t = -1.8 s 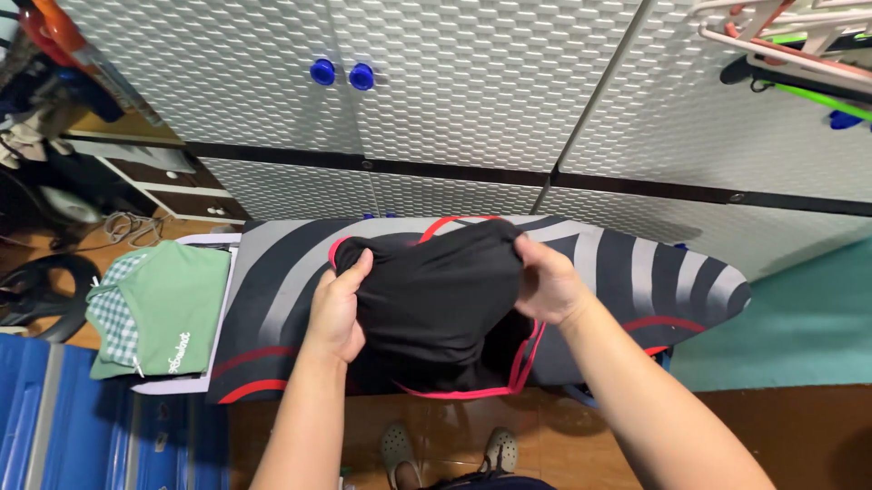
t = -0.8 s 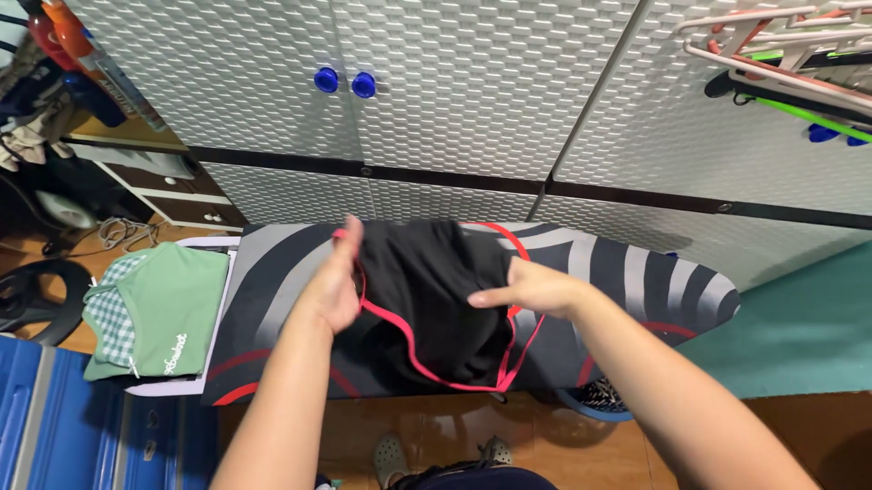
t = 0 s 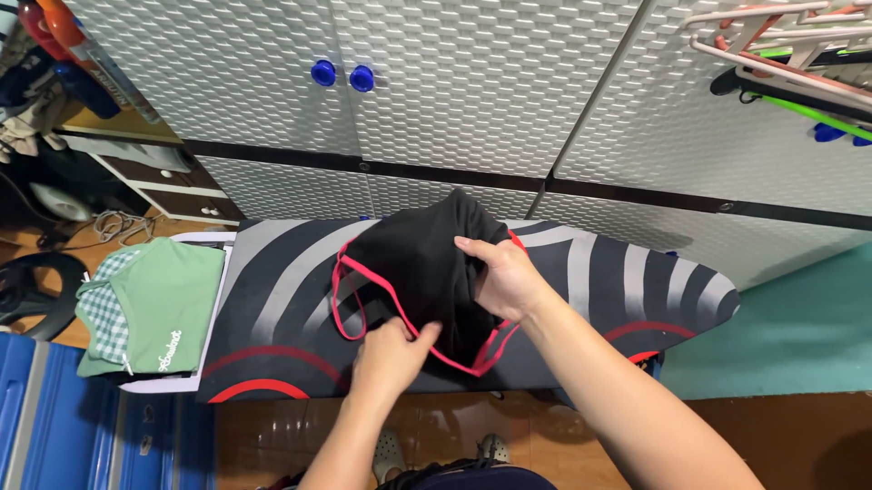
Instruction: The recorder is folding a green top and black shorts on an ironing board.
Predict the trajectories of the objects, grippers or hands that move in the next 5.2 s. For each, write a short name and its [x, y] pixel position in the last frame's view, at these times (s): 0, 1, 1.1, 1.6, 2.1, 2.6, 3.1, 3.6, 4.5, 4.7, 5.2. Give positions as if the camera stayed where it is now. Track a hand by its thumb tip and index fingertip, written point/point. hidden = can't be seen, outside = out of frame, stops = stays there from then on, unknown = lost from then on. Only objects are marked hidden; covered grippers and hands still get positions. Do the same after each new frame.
black garment with pink trim and straps: [425, 272] [446, 290] [449, 291] [476, 293] [461, 293] [443, 315] [424, 309] [430, 335] [433, 295] [426, 273] [432, 271]
left hand: [430, 328]/[407, 341] [361, 271]/[390, 261] [377, 276]/[405, 268] [387, 273]/[392, 272] [432, 251]/[441, 256] [434, 254]/[454, 211] [418, 278]/[446, 244] [458, 300]/[466, 289] [355, 247]/[343, 201] [368, 324]/[355, 283] [340, 332]/[335, 327]
right hand: [460, 239]/[442, 235] [545, 252]/[512, 243] [534, 263]/[504, 254] [592, 213]/[574, 217] [468, 198]/[432, 200] [485, 243]/[463, 231] [514, 252]/[511, 250] [497, 271]/[462, 265] [537, 212]/[538, 184] [520, 318]/[512, 295] [535, 304]/[537, 297]

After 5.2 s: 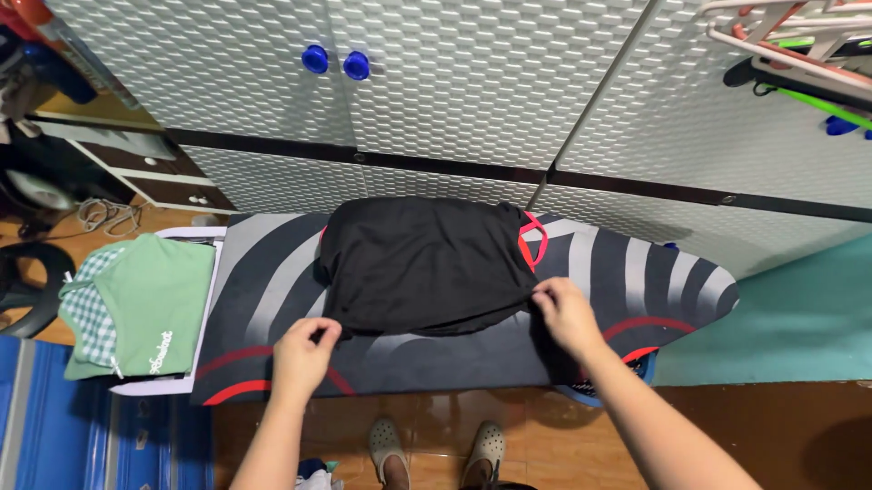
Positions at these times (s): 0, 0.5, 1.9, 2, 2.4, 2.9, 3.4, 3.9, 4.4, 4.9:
black garment with pink trim and straps: [429, 267] [440, 231] [463, 223] [480, 221] [525, 233] [411, 267] [433, 286] [440, 287] [422, 235] [406, 197]
left hand: [335, 329]/[330, 324] [272, 245]/[289, 232] [230, 107]/[224, 114] [256, 87]/[254, 104] [330, 98]/[324, 98] [469, 123]/[483, 57] [383, 360]/[372, 387] [378, 344]/[359, 337] [344, 254]/[332, 257] [302, 138]/[305, 156]
right hand: [534, 300]/[536, 292] [620, 188]/[592, 190] [647, 160]/[622, 159] [693, 134]/[656, 141] [703, 194]/[674, 165] [569, 297]/[560, 285] [556, 313]/[548, 306] [545, 299]/[538, 311] [556, 286]/[533, 249] [539, 216]/[530, 196]

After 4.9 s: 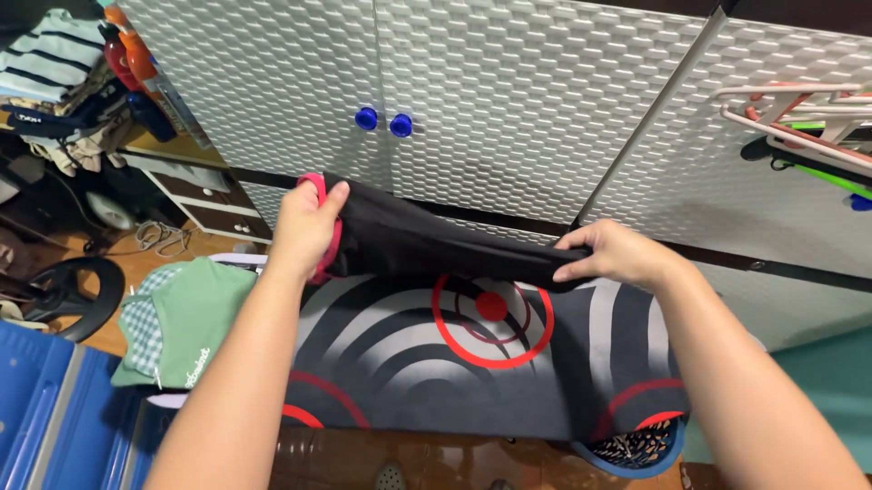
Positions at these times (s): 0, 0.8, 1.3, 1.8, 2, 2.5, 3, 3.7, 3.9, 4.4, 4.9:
black garment with pink trim and straps: [433, 245] [442, 338] [443, 331] [447, 315] [450, 330] [449, 322] [446, 323] [445, 310] [440, 307] [449, 311] [440, 318]
left hand: [349, 188]/[348, 203] [313, 437]/[310, 432] [381, 300]/[357, 280] [352, 223]/[358, 220] [368, 286]/[367, 283] [355, 334]/[351, 341] [432, 298]/[420, 265] [363, 229]/[353, 224] [365, 230]/[355, 220] [413, 274]/[397, 245] [359, 325]/[337, 302]
right hand: [556, 272]/[549, 252] [541, 419]/[529, 407] [508, 317]/[520, 290] [543, 242]/[550, 250] [537, 285]/[542, 295] [553, 368]/[564, 381] [451, 320]/[465, 285] [534, 241]/[540, 238] [521, 237]/[530, 221] [511, 269]/[530, 244] [537, 337]/[563, 316]

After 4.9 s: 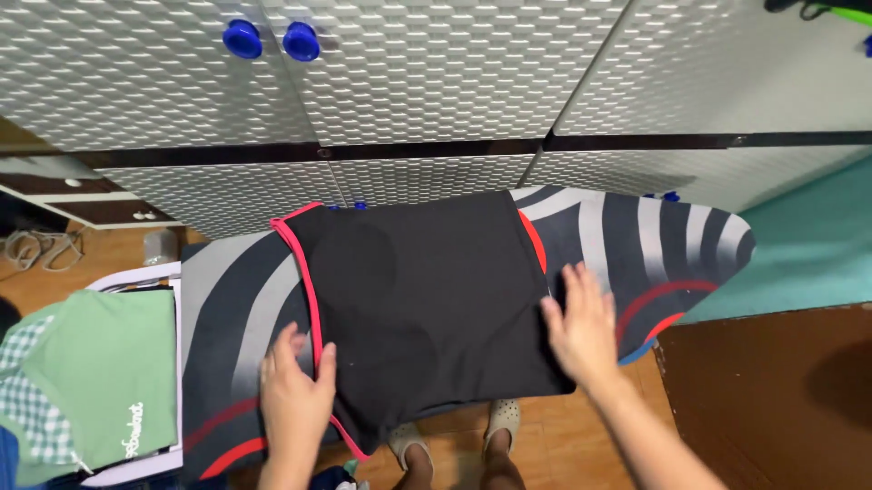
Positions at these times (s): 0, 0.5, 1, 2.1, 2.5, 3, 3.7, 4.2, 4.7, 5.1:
black garment with pink trim and straps: [429, 310] [442, 328] [434, 339] [413, 282] [418, 296] [415, 307] [440, 316] [434, 323] [429, 341] [419, 325]
left hand: [330, 348]/[293, 325] [334, 406]/[330, 399] [368, 377]/[330, 348] [302, 197]/[293, 188] [409, 261]/[385, 234] [355, 279]/[321, 250] [435, 371]/[404, 334] [356, 434]/[344, 441] [315, 388]/[274, 377] [348, 345]/[337, 337]
right hand: [546, 301]/[571, 269] [601, 373]/[621, 355] [526, 354]/[530, 322] [511, 150]/[522, 152] [406, 267]/[394, 234] [470, 277]/[478, 235] [462, 395]/[455, 343] [596, 373]/[586, 369] [463, 366]/[449, 363] [396, 324]/[398, 329]

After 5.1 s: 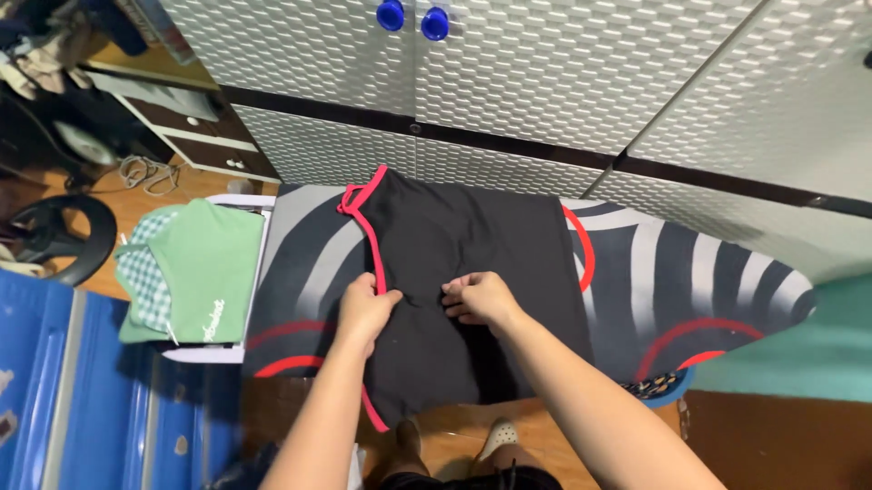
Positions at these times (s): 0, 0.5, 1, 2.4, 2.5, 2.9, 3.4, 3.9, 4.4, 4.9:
black garment with pink trim and straps: [466, 293] [456, 288] [462, 289] [465, 280] [467, 282] [479, 316] [476, 294] [475, 278] [468, 273] [458, 271]
left hand: [399, 294]/[390, 287] [399, 303]/[392, 295] [402, 279]/[390, 274] [377, 357]/[409, 327] [385, 340]/[400, 311] [366, 363]/[384, 342] [381, 263]/[371, 260] [382, 232]/[375, 233] [379, 219]/[362, 222] [376, 289]/[360, 297]
right hand: [447, 285]/[446, 292] [436, 284]/[442, 278] [421, 297]/[431, 304] [490, 336]/[481, 312] [506, 338]/[501, 314] [631, 374]/[599, 366] [550, 261]/[545, 241] [548, 257]/[544, 218] [560, 267]/[581, 242] [410, 295]/[429, 250]

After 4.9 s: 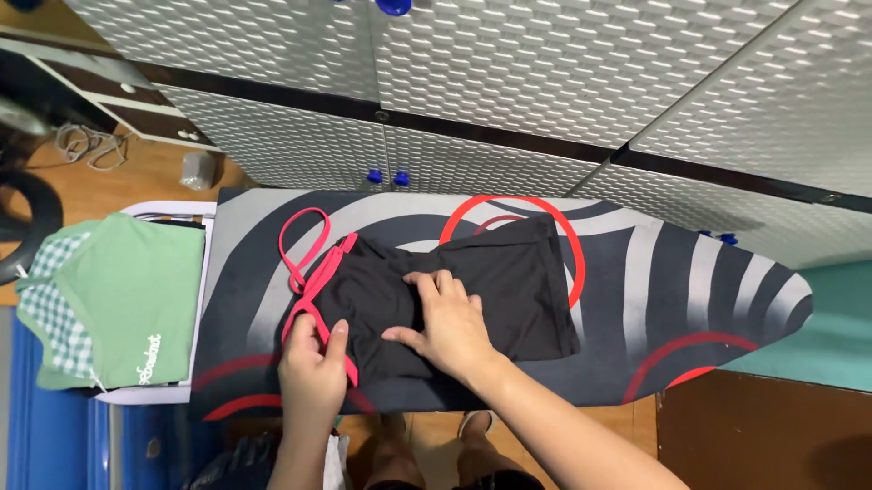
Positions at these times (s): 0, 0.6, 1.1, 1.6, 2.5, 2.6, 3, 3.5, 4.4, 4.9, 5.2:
black garment with pink trim and straps: [443, 299] [440, 304] [442, 301] [451, 304] [458, 290] [459, 293] [453, 292] [456, 293] [474, 305] [458, 296] [456, 295]
left hand: [347, 324]/[328, 333] [387, 344]/[377, 306] [374, 329]/[338, 299] [361, 267]/[328, 275] [395, 288]/[359, 252] [450, 326]/[433, 296] [433, 369]/[446, 301] [437, 373]/[445, 299] [417, 377]/[460, 310] [431, 389]/[474, 346] [453, 387]/[479, 318]
right hand: [386, 334]/[409, 277] [410, 325]/[385, 252] [399, 302]/[393, 257] [543, 255]/[537, 236] [563, 322]/[581, 324] [559, 355]/[582, 348] [548, 349]/[564, 359] [552, 287]/[565, 284] [598, 309]/[621, 291] [563, 241]/[573, 234] [540, 247]/[560, 211]

